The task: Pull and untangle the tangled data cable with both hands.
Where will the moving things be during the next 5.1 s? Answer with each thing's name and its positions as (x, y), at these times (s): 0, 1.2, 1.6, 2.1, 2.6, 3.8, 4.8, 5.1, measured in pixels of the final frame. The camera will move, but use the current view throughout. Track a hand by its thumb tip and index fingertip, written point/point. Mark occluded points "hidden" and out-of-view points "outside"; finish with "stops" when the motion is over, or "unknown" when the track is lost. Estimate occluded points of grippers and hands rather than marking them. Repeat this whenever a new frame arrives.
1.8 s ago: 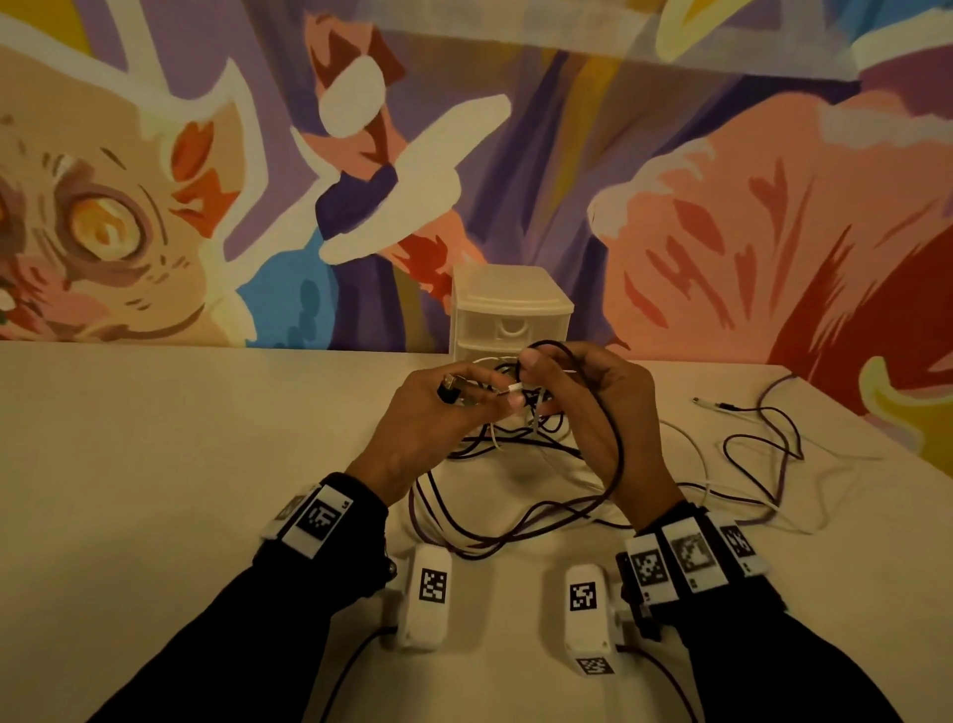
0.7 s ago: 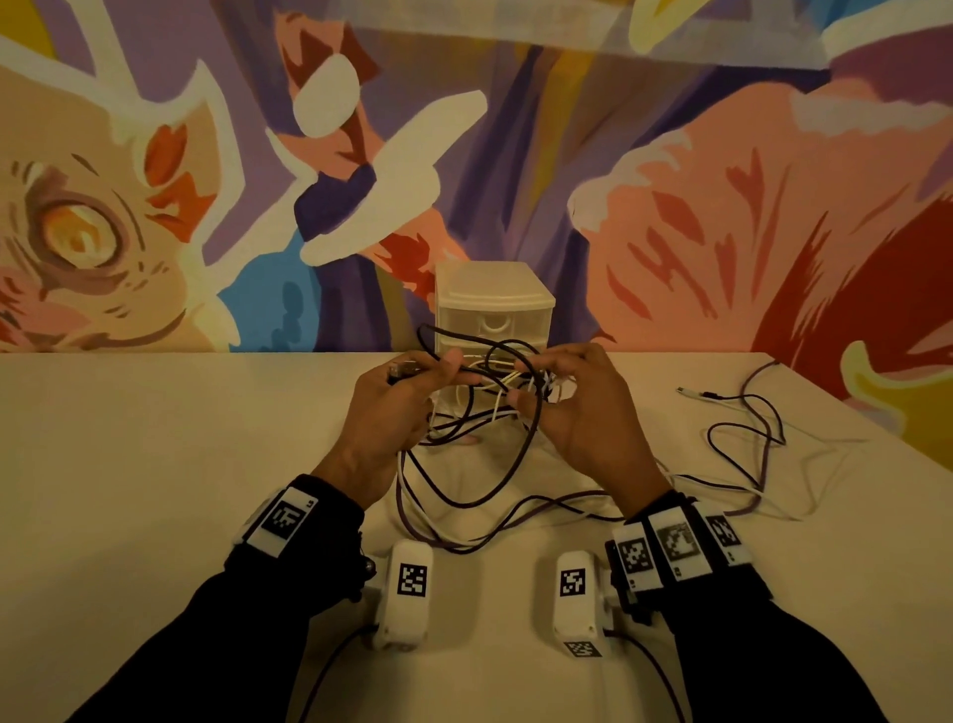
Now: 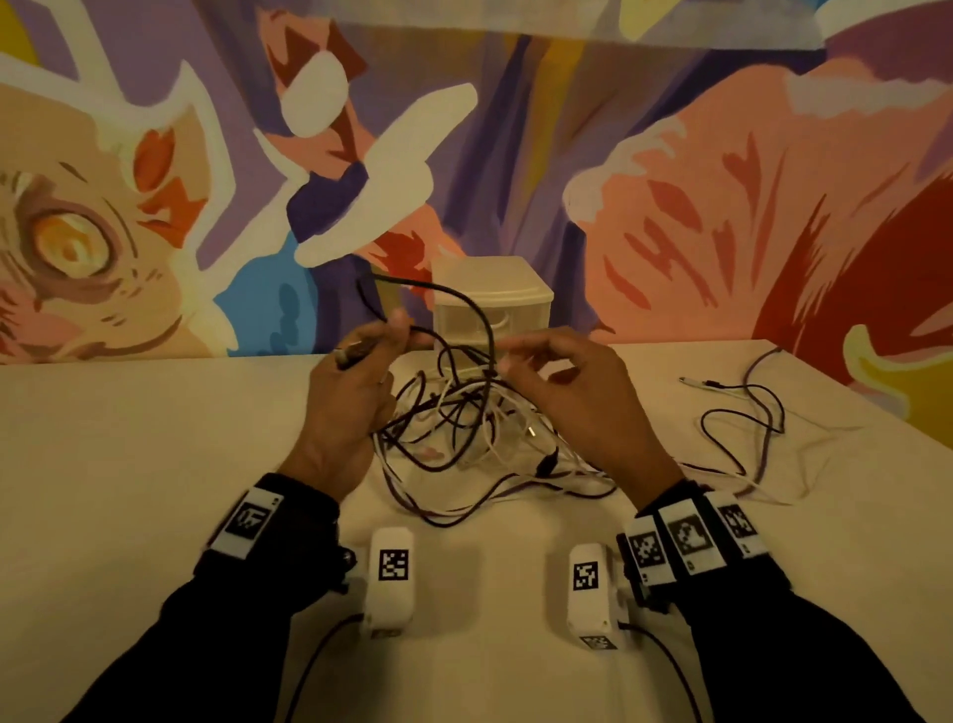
bunch of dark data cables: (462, 484) (507, 468) (526, 471) (495, 469) (499, 481) (488, 490) (473, 501) (512, 476)
tangle of white and black cables: (465, 414) (473, 402) (493, 414) (488, 389) (500, 414) (410, 467) stops
left hand: (393, 320)/(405, 342) (405, 398)/(416, 360) (527, 418)/(516, 386) (456, 299)/(447, 290) (496, 465)/(481, 435) (233, 325)/(262, 326) (266, 312)/(300, 317) (296, 312)/(337, 312)
right hand: (510, 364)/(506, 348) (692, 284)/(697, 282) (677, 270)/(652, 270) (521, 362)/(509, 333) (578, 290)/(568, 290) (797, 425)/(821, 413) (751, 285)/(753, 290) (765, 407)/(764, 414)

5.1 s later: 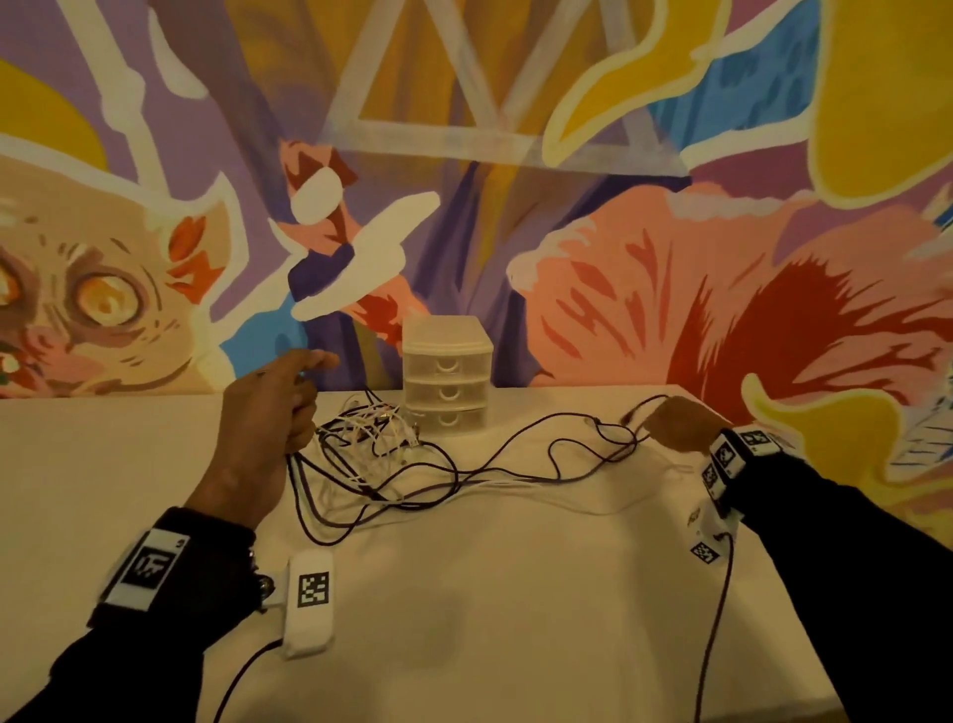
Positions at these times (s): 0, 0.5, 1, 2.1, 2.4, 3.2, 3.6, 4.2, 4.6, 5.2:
bunch of dark data cables: (454, 480) (400, 497) (401, 370) (459, 508) (411, 542) (398, 542) (393, 534) (403, 508) stops
tangle of white and black cables: (369, 440) (369, 440) (369, 440) (369, 440) (369, 440) (321, 416) (326, 419) (350, 422) (365, 423) (365, 423)
left hand: (306, 358)/(332, 358) (347, 336)/(362, 351) (285, 246)/(265, 274) (364, 368)/(365, 396) (331, 404)/(336, 438) (366, 424)/(357, 444) (341, 434)/(341, 456) (337, 428)/(324, 449) (355, 414)/(335, 424) (333, 391)/(359, 409)
right hand: (654, 433)/(655, 440) (451, 461)/(444, 410) (455, 390)/(475, 403) (539, 464)/(533, 462) (436, 528)/(442, 531) (368, 482)/(376, 470) (368, 474)/(374, 464) (526, 242)/(509, 251) (438, 402)/(436, 406) (382, 425)/(376, 432)

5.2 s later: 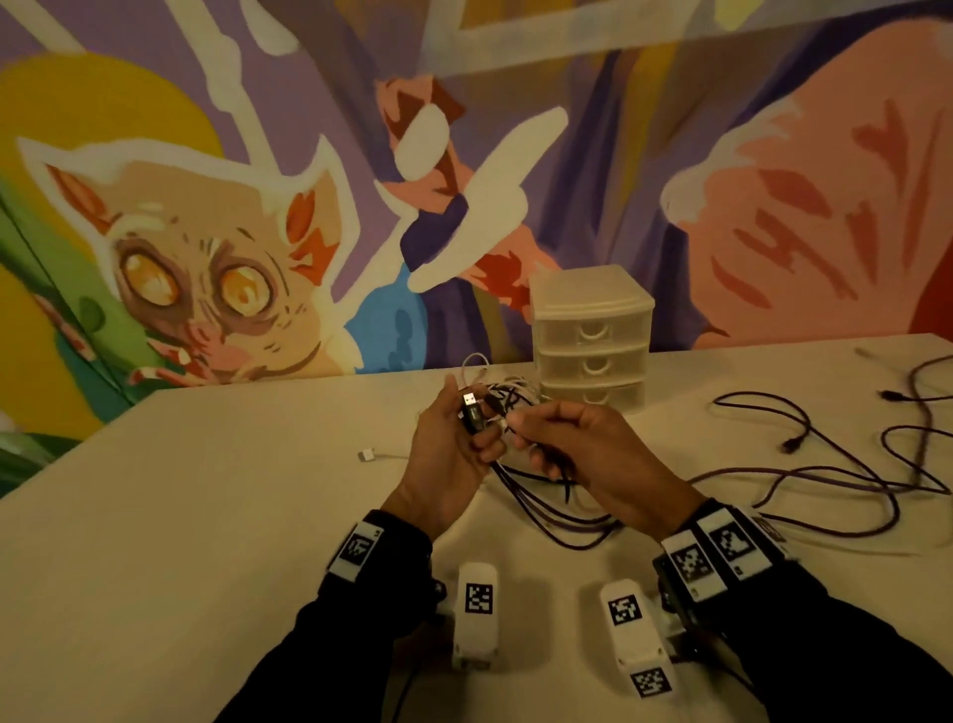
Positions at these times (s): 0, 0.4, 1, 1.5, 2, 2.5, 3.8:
tangle of white and black cables: (499, 410) (499, 410) (499, 410) (501, 416) (498, 412) (471, 409) (497, 423)
left hand: (459, 374)/(490, 394) (460, 361)/(489, 390) (421, 363)/(460, 397) (528, 400)/(543, 433) (492, 409)/(504, 411) (487, 410)/(497, 405) (460, 380)/(483, 396)
right hand: (521, 416)/(514, 422) (530, 389)/(511, 415) (544, 447)/(559, 440) (571, 383)/(565, 380) (572, 378)/(563, 398) (592, 390)/(571, 366) (559, 450)/(536, 485)

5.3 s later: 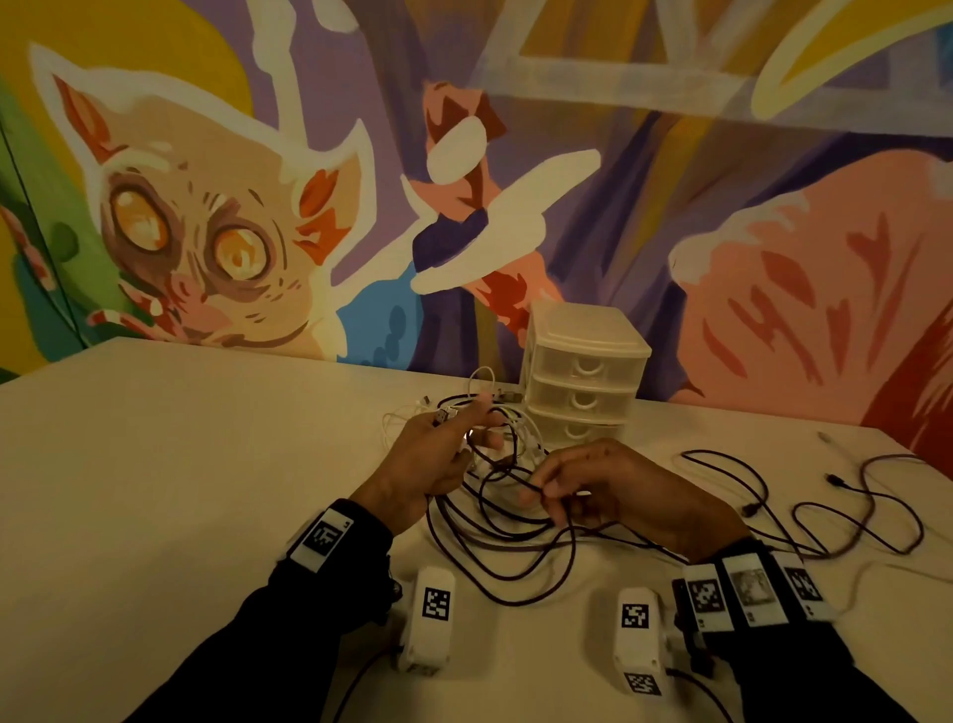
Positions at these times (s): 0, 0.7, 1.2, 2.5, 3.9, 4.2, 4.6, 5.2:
bunch of dark data cables: (514, 537) (526, 535) (528, 528) (546, 528) (549, 531) (580, 516) (601, 511) (586, 525)
left hand: (477, 390)/(499, 423) (471, 385)/(494, 419) (478, 397)/(488, 429) (544, 435)/(540, 437) (522, 421)/(517, 443) (513, 425)/(508, 440) (501, 414)/(505, 421) (504, 406)/(509, 419)
right hand: (551, 483)/(529, 488) (575, 422)/(561, 432) (576, 425)/(570, 424) (556, 399)/(551, 417) (673, 544)/(674, 518) (855, 412)/(846, 409) (936, 462)/(940, 434) (895, 474)/(878, 466)

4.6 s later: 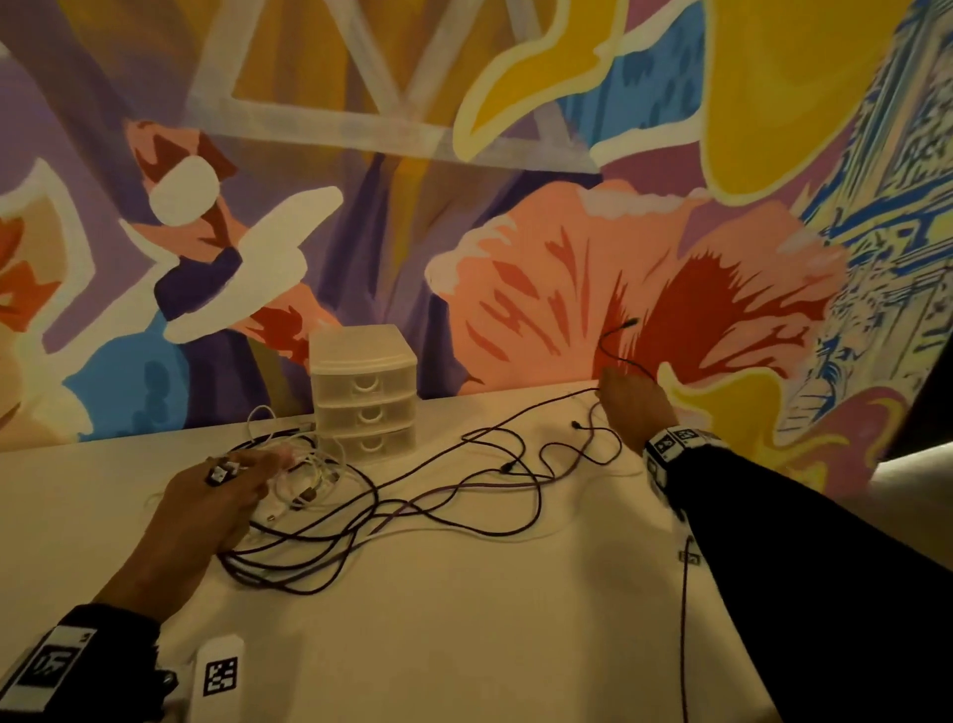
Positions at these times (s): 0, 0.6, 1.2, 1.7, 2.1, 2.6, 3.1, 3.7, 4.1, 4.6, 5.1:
bunch of dark data cables: (395, 510) (385, 526) (298, 508) (346, 577) (333, 585) (333, 585) (347, 571) (344, 572) (321, 570) (366, 559) (360, 564)
tangle of white and black cables: (298, 477) (298, 477) (298, 477) (298, 477) (290, 484) (279, 485) (266, 456) (294, 473) (296, 482) (324, 477) (287, 477)
left hand: (274, 451)/(285, 457) (270, 444)/(286, 454) (151, 403)/(185, 455) (232, 467)/(219, 489) (223, 459)/(255, 439) (242, 471)/(258, 483) (244, 474)/(257, 456) (238, 478)/(250, 490) (191, 457)/(199, 486) (280, 393)/(331, 416) (261, 421)/(318, 461)
right hand: (611, 397)/(611, 377) (594, 411)/(586, 409) (331, 529)/(342, 519) (379, 495)/(402, 521) (348, 468)/(342, 477) (326, 478)/(338, 480) (360, 288)/(370, 287) (429, 398)/(414, 390) (434, 406)/(430, 398) (409, 404)/(395, 405) (369, 419)/(362, 397)

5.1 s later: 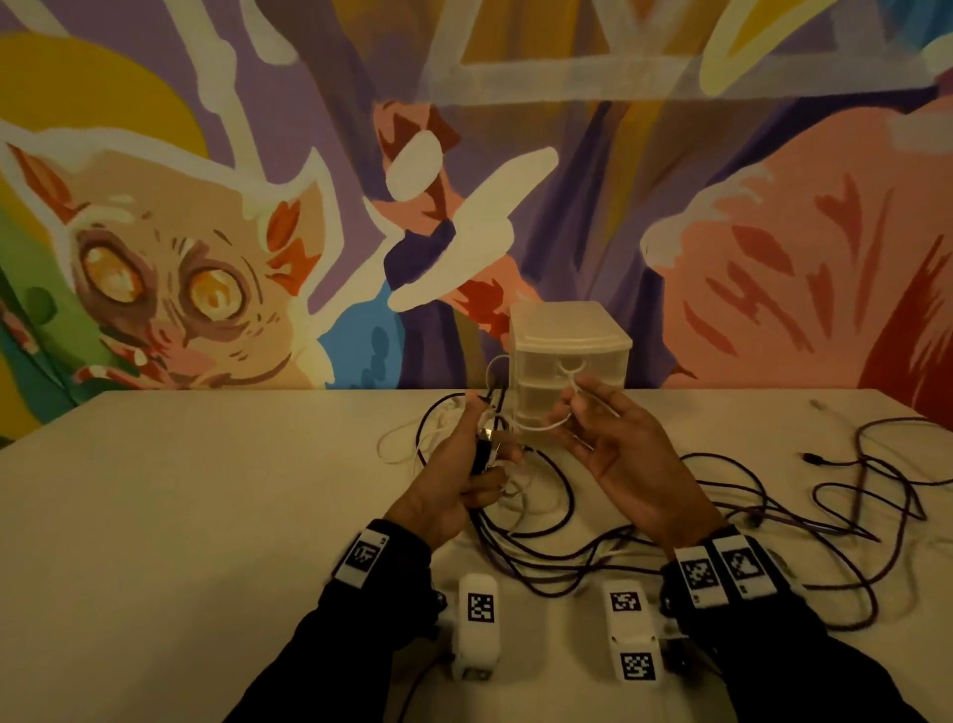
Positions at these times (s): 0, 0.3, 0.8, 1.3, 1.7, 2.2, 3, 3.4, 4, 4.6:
bunch of dark data cables: (558, 564) (559, 548) (558, 549) (551, 552) (537, 521) (540, 544) (545, 564) (549, 551) (553, 551) (556, 557)
left hand: (469, 393)/(520, 442) (432, 404)/(483, 441) (440, 375)/(473, 438) (495, 403)/(496, 426) (427, 375)/(440, 391) (454, 395)/(458, 437) (491, 407)/(501, 453) (467, 409)/(490, 425) (476, 407)/(507, 419) (484, 416)/(502, 449)
right hand: (579, 406)/(571, 380) (699, 348)/(702, 327) (604, 399)/(590, 388) (524, 456)/(519, 448) (565, 449)/(554, 443) (568, 396)/(538, 415) (540, 421)/(511, 441) (593, 382)/(543, 390) (574, 480)/(536, 422) (552, 424)/(556, 444)

